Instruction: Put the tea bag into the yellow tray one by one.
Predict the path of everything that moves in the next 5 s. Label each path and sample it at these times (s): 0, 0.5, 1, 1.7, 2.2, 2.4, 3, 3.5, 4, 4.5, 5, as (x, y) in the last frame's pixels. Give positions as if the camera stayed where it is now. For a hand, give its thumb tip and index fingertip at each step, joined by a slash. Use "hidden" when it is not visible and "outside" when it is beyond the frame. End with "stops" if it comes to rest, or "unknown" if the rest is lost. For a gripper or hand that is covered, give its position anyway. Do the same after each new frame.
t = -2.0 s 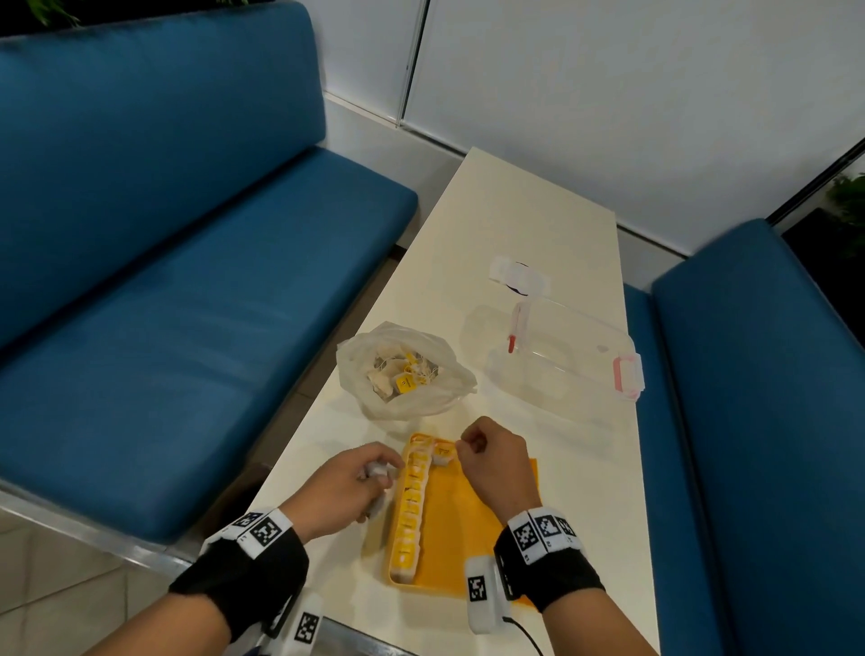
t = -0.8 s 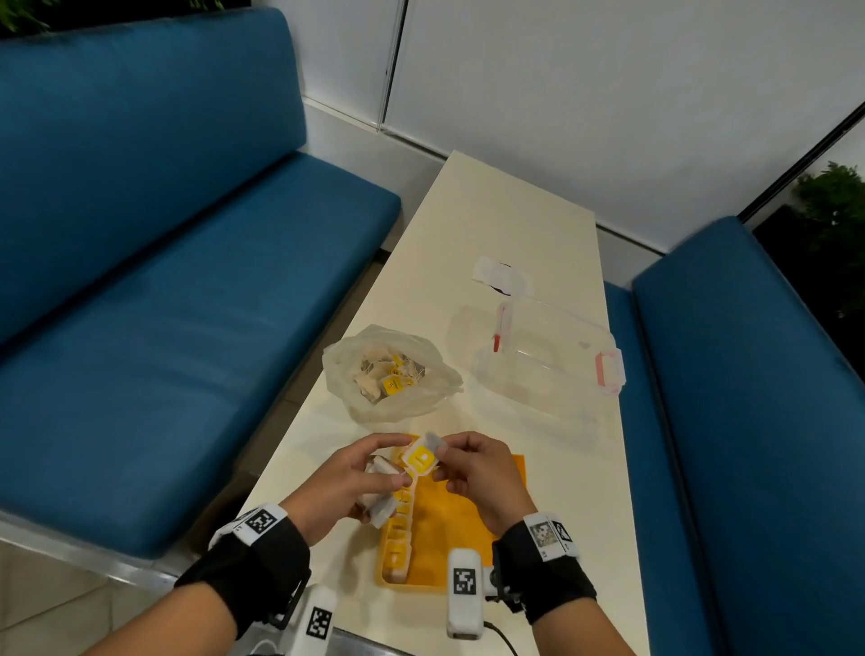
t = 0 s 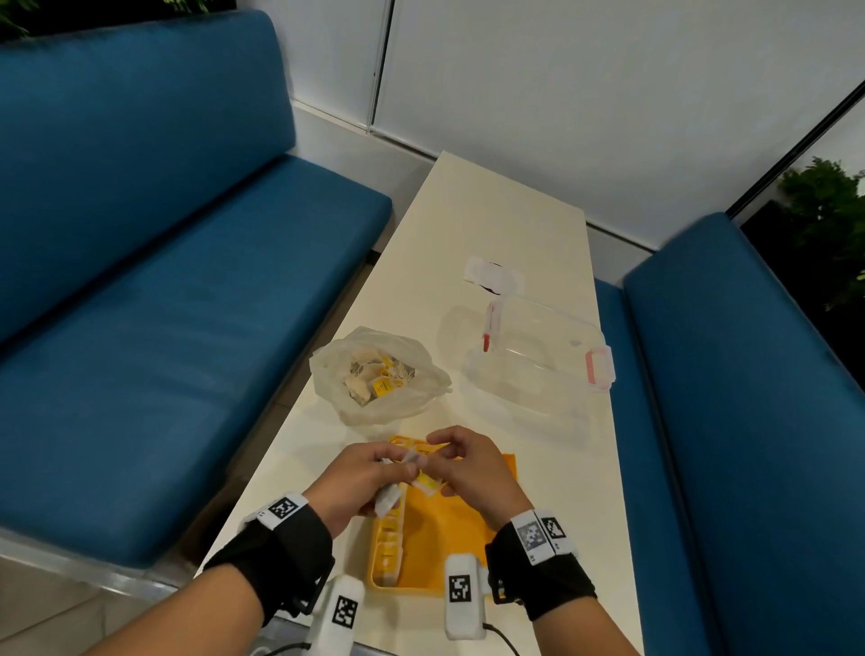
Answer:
small bunch of tea bags: (388, 498) (377, 488) hidden hidden hidden hidden (389, 465) (389, 468) hidden hidden hidden
tea bag with yellow tag: (423, 476) (420, 456) (432, 459) (423, 470) (419, 469) (419, 470) hidden hidden hidden hidden (422, 460)
tea bag with yellow tag: hidden hidden hidden hidden hidden hidden (398, 467) (426, 467) (417, 464) (420, 466) (441, 475)
left hand: (421, 467)/(422, 462) (404, 451)/(404, 433) (427, 465)/(421, 466) (393, 476)/(382, 459) (392, 476)/(383, 458) (393, 472)/(380, 459) (391, 407)/(417, 433) (394, 459)/(414, 442) (417, 468)/(416, 463) (423, 474)/(422, 468) (394, 465)/(391, 459)
right hand: (420, 459)/(427, 444) (443, 452)/(443, 455) (434, 462)/(439, 462) (433, 479)/(431, 473) (427, 461)/(426, 463) (422, 466)/(424, 465) (404, 462)/(415, 452) (430, 469)/(435, 459) (431, 468)/(437, 463) (435, 463)/(430, 458) (444, 478)/(451, 481)

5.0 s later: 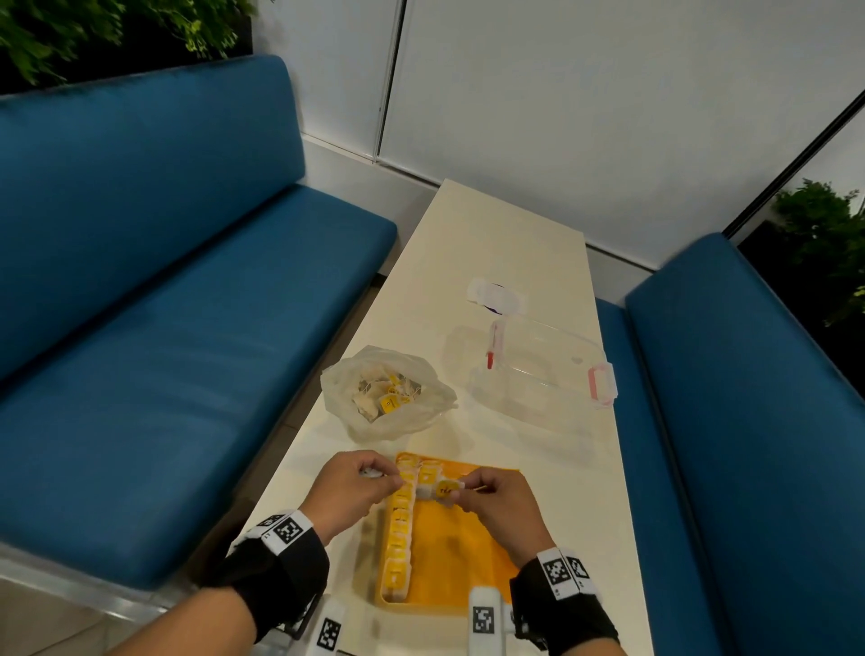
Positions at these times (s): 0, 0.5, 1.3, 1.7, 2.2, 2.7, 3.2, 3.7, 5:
small bunch of tea bags: hidden hidden hidden (386, 470) (405, 475) hidden hidden hidden hidden
tea bag with yellow tag: (447, 488) (431, 500) (426, 488) (426, 479) stops
tea bag with yellow tag: hidden hidden hidden (389, 468) (410, 469) (414, 473) (434, 474) (446, 464) (426, 499)
left hand: (401, 479)/(398, 474) (399, 509)/(390, 483) (394, 471)/(385, 468) (377, 421)/(404, 443) (407, 449)/(425, 446) (423, 469)/(427, 451) (433, 480)/(433, 465) (417, 460)/(417, 456) (406, 498)/(394, 473)
right hand: (450, 492)/(457, 495) (438, 503)/(441, 501) (431, 486)/(438, 490) (421, 467)/(422, 455) (413, 481)/(409, 453) (422, 465)/(420, 460) (436, 457)/(423, 437) (453, 471)/(457, 470) (426, 494)/(435, 488)

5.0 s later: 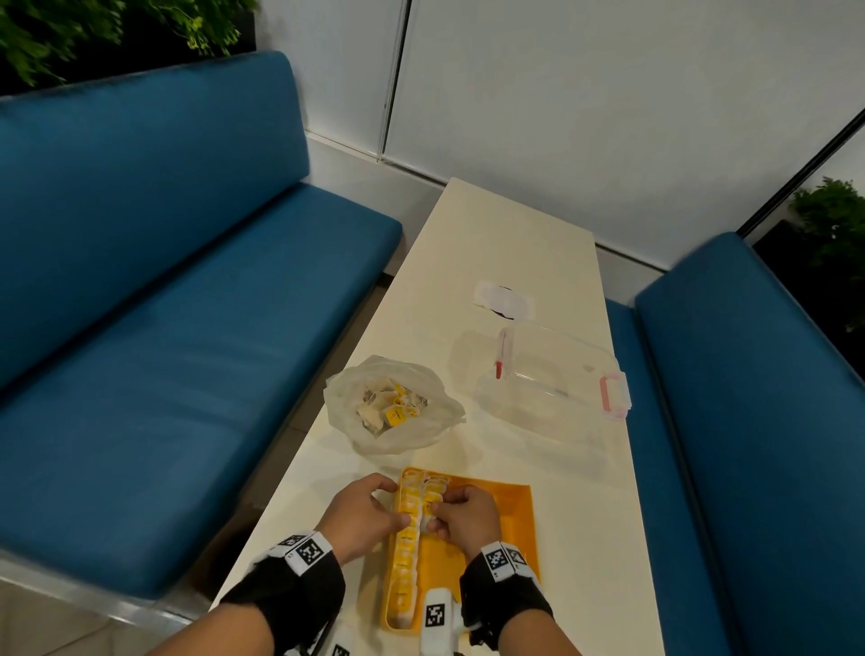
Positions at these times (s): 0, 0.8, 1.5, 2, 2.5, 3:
tea bag with yellow tag: hidden (408, 483) (438, 503) (438, 494) (441, 491) (436, 536)
left hand: (412, 516)/(399, 489) (409, 477)/(423, 452) (423, 496)/(432, 464) (449, 512)/(453, 477) (438, 492)/(433, 488) (413, 518)/(402, 489)
right hand: (432, 510)/(441, 503) (409, 489)/(415, 492) (461, 496)/(447, 477) (451, 500)/(439, 472) (443, 493)/(446, 497) (442, 539)/(445, 534)

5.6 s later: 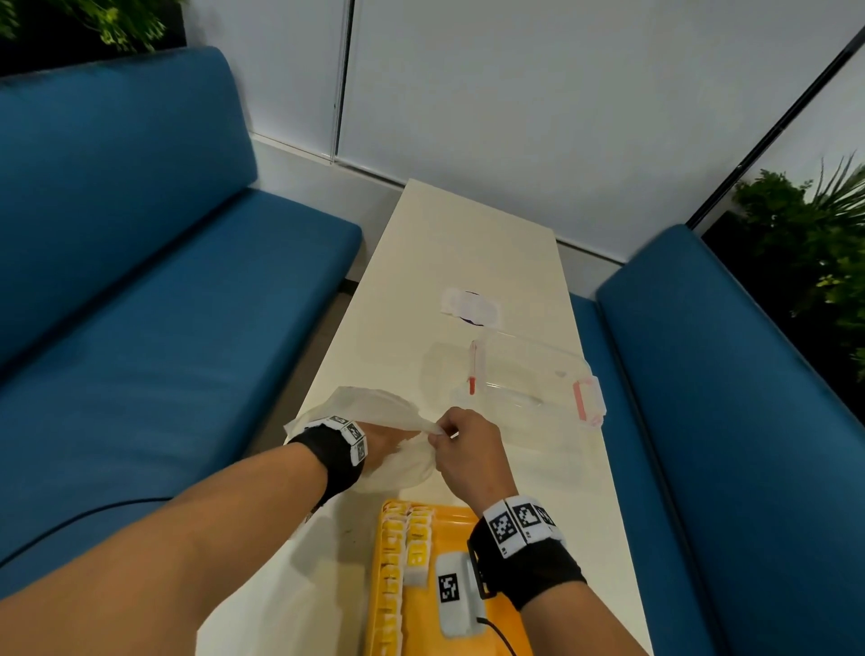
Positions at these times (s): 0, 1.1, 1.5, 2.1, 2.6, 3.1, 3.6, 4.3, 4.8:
translucent plastic bag: (376, 427) (371, 427) (380, 430) (384, 443) (354, 448) stops
handful of tea bags: hidden hidden (397, 430) (356, 435) (377, 514) (386, 511) (356, 537) (345, 575) (383, 605)
tea bag with yellow tag: hidden hidden hidden hidden hidden hidden (408, 609) (403, 607) (409, 573)
left hand: (406, 432)/(400, 440) (398, 430)/(392, 443) (390, 438)/(394, 436) (374, 419)/(377, 405) (390, 481)/(397, 456) (389, 490)/(398, 475) (366, 523)/(373, 500) (356, 561)/(363, 533) (404, 609)/(419, 584)
right hand: (436, 432)/(434, 440) (430, 429)/(427, 435) (436, 425)/(433, 430) (425, 430)/(424, 435) (400, 514)/(404, 491) (421, 512)/(411, 494) (436, 565)/(435, 569) (417, 603)/(405, 608) (418, 558)/(425, 549)

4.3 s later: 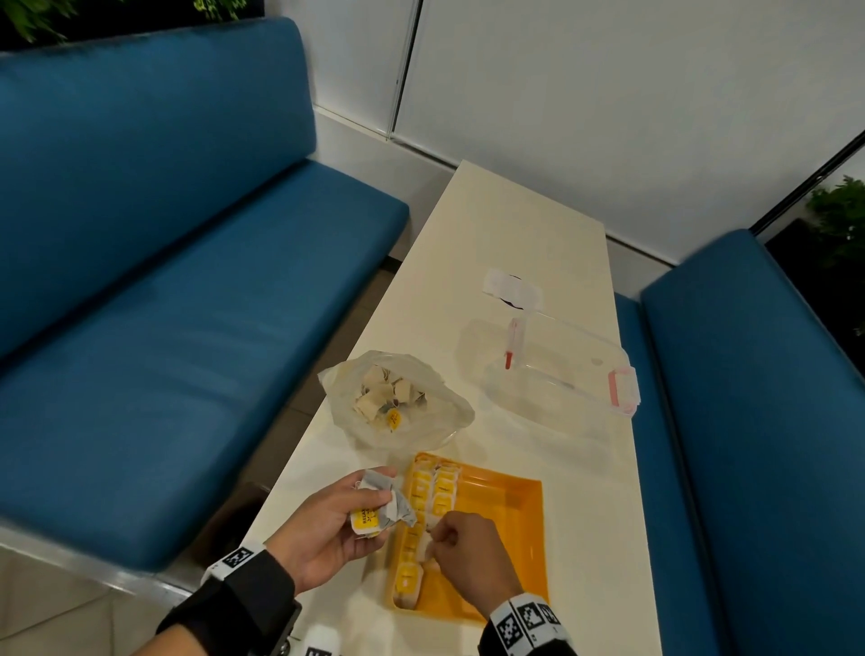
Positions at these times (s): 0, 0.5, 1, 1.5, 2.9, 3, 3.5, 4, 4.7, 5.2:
handful of tea bags: (380, 506) (413, 534) (411, 513) (406, 503) (414, 524) (403, 519) (404, 529) (402, 528) (415, 491) (410, 500)
tea bag with yellow tag: (427, 545) (439, 510) (444, 501) (446, 491) (456, 502) (460, 513) (443, 534) (438, 522) hidden hidden
left hand: (391, 494)/(398, 474) (431, 539)/(446, 522) (429, 512)/(441, 488) (429, 501)/(437, 477) (431, 529)/(447, 500) (420, 526)/(434, 496) (422, 537)/(433, 506) (421, 536)/(430, 513) (432, 485)/(439, 469) (417, 467)/(436, 480)
right hand: (439, 546)/(429, 547) (447, 501)/(454, 494) (458, 487)/(461, 491) (465, 466)/(468, 467) (467, 498)/(470, 497) (471, 510)/(477, 505) (453, 534)/(455, 530) (446, 517)/(449, 513) (422, 515)/(424, 491) (417, 516)/(418, 501)

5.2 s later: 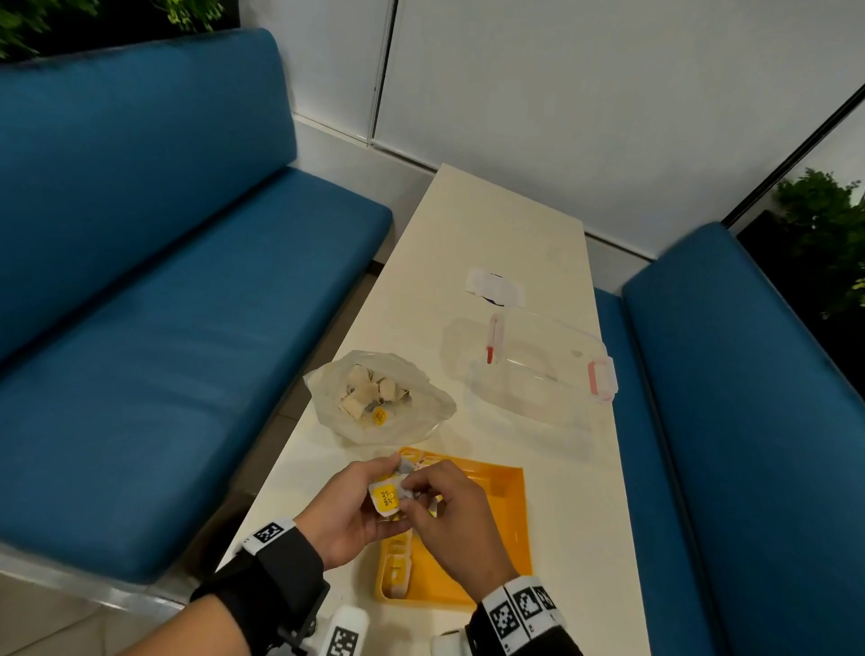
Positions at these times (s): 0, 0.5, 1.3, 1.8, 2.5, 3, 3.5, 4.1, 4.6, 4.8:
yellow tray: (453, 530) (453, 530) (453, 530) (453, 530) (453, 530) (453, 530) (453, 530) (436, 522) stops
tea bag with yellow tag: hidden hidden (465, 480) (459, 516) (430, 534) (427, 527) (423, 525) (406, 522) hidden hidden
left hand: (400, 459)/(420, 471) (396, 451)/(414, 459) (389, 450)/(403, 458) (387, 450)/(400, 459) (392, 453)/(404, 460) (393, 457)/(405, 464) (395, 456)/(405, 464) (377, 454)/(388, 461) (386, 439)/(423, 474) (385, 439)/(421, 480)
right hand: (402, 505)/(402, 491) (390, 498)/(384, 495) (472, 492)/(461, 474) (472, 510)/(464, 508) (444, 541)/(434, 529) (427, 534)/(436, 519) (431, 529)/(439, 516) (403, 519)/(415, 507) (412, 486)/(383, 470) (410, 492)/(379, 481)

